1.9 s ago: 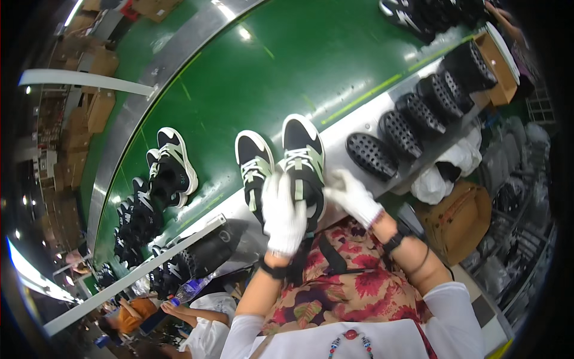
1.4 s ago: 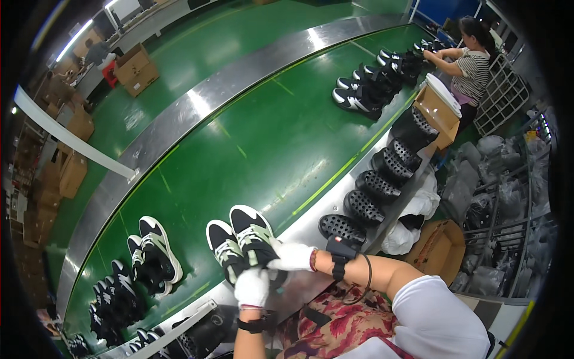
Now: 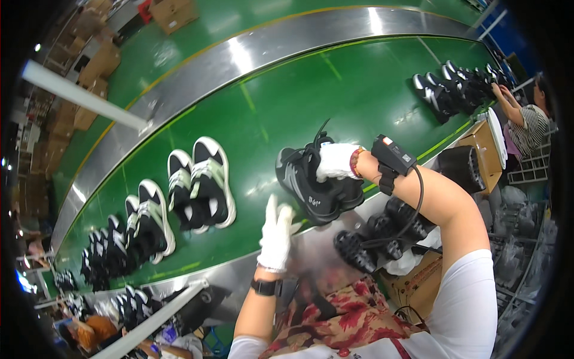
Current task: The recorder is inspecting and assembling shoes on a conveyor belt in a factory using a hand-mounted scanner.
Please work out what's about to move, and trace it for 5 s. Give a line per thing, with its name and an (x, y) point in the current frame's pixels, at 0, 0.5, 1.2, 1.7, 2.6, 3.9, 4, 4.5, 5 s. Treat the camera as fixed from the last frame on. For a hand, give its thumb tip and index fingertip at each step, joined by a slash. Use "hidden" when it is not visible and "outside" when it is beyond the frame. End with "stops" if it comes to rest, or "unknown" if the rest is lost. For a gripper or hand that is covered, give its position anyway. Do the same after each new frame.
black and grey strap sneaker, left foot: (307, 186) (269, 247) (265, 254) (262, 256) (260, 260) stops
black and grey strap sneaker, right foot: (339, 180) (289, 252) (300, 261) (302, 256) (300, 260) (295, 257) (300, 257) (299, 253) (293, 247)
black perforated shoe insert: (384, 235) (384, 235) (384, 235) (389, 231) (322, 286) hidden hidden hidden hidden
left hand: (285, 209)/(277, 198) (259, 252)/(252, 239) (305, 289)/(303, 277) (307, 286)/(303, 273) (298, 262)/(273, 238) (283, 245)/(282, 239) (289, 262)/(278, 249) (295, 268)/(293, 261) (297, 265)/(297, 261)
right hand: (322, 180)/(331, 178) (282, 253)/(291, 247) (407, 253)/(408, 249) (399, 246)/(396, 240) (323, 294)/(332, 277) (312, 280)/(303, 272) (332, 274)/(327, 266) (316, 245)/(315, 241) (317, 259)/(321, 243)

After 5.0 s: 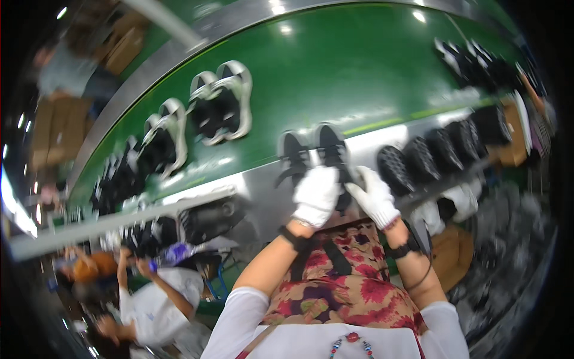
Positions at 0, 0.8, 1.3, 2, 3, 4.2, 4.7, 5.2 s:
black and grey strap sneaker, left foot: (294, 160) (294, 160) (294, 160) (304, 158) (299, 168) (296, 177) (258, 113) (234, 113)
black and grey strap sneaker, right foot: (334, 162) (338, 161) (338, 161) (338, 161) (338, 161) (336, 161) (284, 104) (267, 104)
black and grey strap sneaker, left foot: hidden hidden hidden hidden hidden (445, 66) (445, 66) (437, 73)
black perforated shoe insert: hidden (205, 209) (221, 241) (360, 198) hidden hidden hidden hidden
left hand: (335, 183)/(335, 178) (198, 225)/(203, 219) (211, 242)/(210, 230) (316, 190)/(310, 174) (313, 188)/(311, 186) (291, 209)/(282, 201) (253, 130)/(241, 130) (307, 191)/(303, 186)
right hand: (355, 183)/(360, 166) (212, 238)/(207, 224) (260, 265)/(246, 240) (367, 217)/(373, 193) (319, 181)/(322, 166) (344, 182)/(346, 169) (297, 130)/(297, 122) (457, 82)/(462, 65)

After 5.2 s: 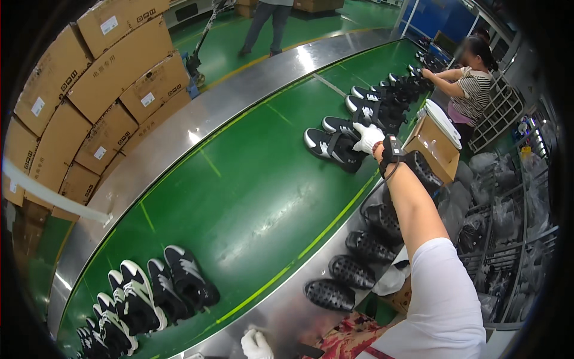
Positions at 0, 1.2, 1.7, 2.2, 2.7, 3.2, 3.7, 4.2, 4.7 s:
black and grey strap sneaker, left foot: (333, 149) (250, 321) (241, 316) stops
black and grey strap sneaker, right foot: (345, 131) (275, 318) (274, 312) (274, 314) (277, 316) (273, 325) (272, 314) (271, 306) (270, 316)
black perforated shoe insert: (352, 271) (352, 271) (352, 271) (350, 266) (352, 264) outside (287, 331) hidden hidden
left hand: (257, 333)/(252, 329) (248, 348)/(243, 341) (288, 343)/(287, 335) (287, 345)/(288, 335) (286, 349)/(286, 339) (267, 349)/(258, 333) (274, 318)/(275, 304) (277, 321)/(281, 309) (270, 329)/(269, 323)
right hand: (356, 149)/(355, 124) (305, 329)/(301, 320) (351, 297)/(343, 291) (378, 273)/(367, 269) (376, 270)/(369, 265) outside/(295, 356) (289, 338)/(296, 324) (287, 315)/(291, 300) (288, 306)/(288, 304)

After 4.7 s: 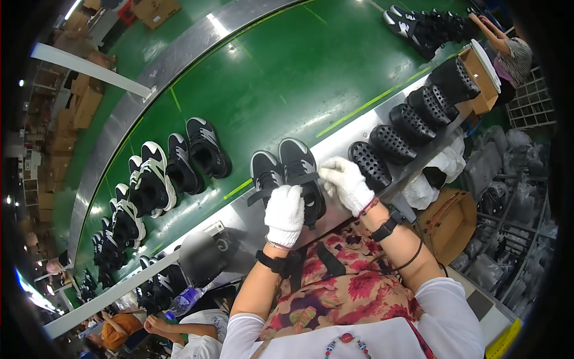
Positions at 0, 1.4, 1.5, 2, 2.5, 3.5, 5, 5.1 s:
black and grey strap sneaker, left foot: (267, 176) (267, 176) (267, 176) (267, 176) (267, 182) (260, 196) (268, 198) (265, 198)
black and grey strap sneaker, right foot: (301, 178) (305, 169) stops
black perforated shoe insert: hidden (192, 261) (192, 263) (246, 251) (316, 228) hidden hidden hidden
left hand: (298, 199)/(299, 188) (193, 276)/(194, 269) (193, 278)/(192, 273) (232, 255)/(234, 246) (279, 206)/(272, 188) (272, 212)/(268, 200) (286, 219)/(268, 211) (277, 211)/(262, 208)
right hand: (322, 170)/(322, 169) (206, 283)/(200, 272) (208, 284)/(199, 272) (265, 272)/(256, 234) (327, 236)/(330, 211) (280, 210)/(285, 191) (340, 208)/(337, 184) (326, 203)/(323, 193)

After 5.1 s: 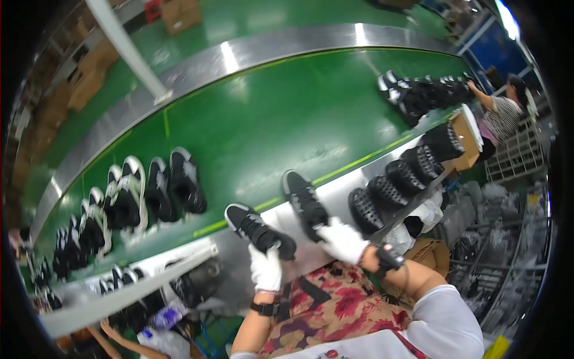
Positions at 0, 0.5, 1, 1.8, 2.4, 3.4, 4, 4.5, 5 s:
black and grey strap sneaker, left foot: (259, 231) (212, 156) (212, 156) (212, 156) hidden hidden hidden hidden hidden
black and grey strap sneaker, right foot: (307, 206) (237, 143) (237, 143) (237, 143) hidden hidden hidden hidden hidden
crumpled empty white sack: hidden hidden (302, 341) (302, 341) (302, 341) (306, 326) outside outside outside
left hand: (274, 244)/(257, 240) (234, 208)/(221, 202) (285, 284)/(283, 282) (293, 306)/(292, 304) (282, 342)/(284, 342) (315, 331)/(315, 331) outside outside outside
right hand: (323, 242)/(320, 233) (275, 192)/(274, 179) (314, 247)/(291, 227) (308, 236)/(274, 223) (305, 215)/(297, 210) (259, 290)/(257, 284) (259, 296)/(256, 289) (251, 332)/(248, 327) outside

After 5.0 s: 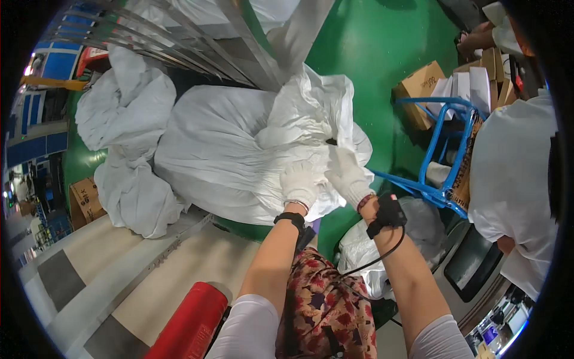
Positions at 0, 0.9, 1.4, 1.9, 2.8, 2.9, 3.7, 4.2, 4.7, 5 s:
large filled white sack: (265, 148) (267, 172) (277, 158) (272, 163) (264, 167) (271, 165) (275, 164) (284, 176) stops
stack of black shoe inserts: hidden hidden hidden hidden (275, 207) (284, 205) (285, 213) (320, 241) (392, 348) outside
left hand: (318, 174)/(306, 164) (223, 226)/(210, 223) (315, 194)/(303, 174) (271, 195)/(261, 192) (233, 187)/(242, 190) (240, 185)/(252, 186) (249, 196)/(259, 188) (299, 236)/(291, 217) (355, 340)/(379, 306) outside/(454, 351)
right hand: (329, 169)/(338, 144) (339, 212)/(337, 203) (342, 181)/(343, 163) (336, 181)/(336, 171) (295, 184)/(298, 172) (294, 191)/(299, 179) (290, 232)/(292, 219) (346, 246)/(345, 226) outside/(418, 355) outside

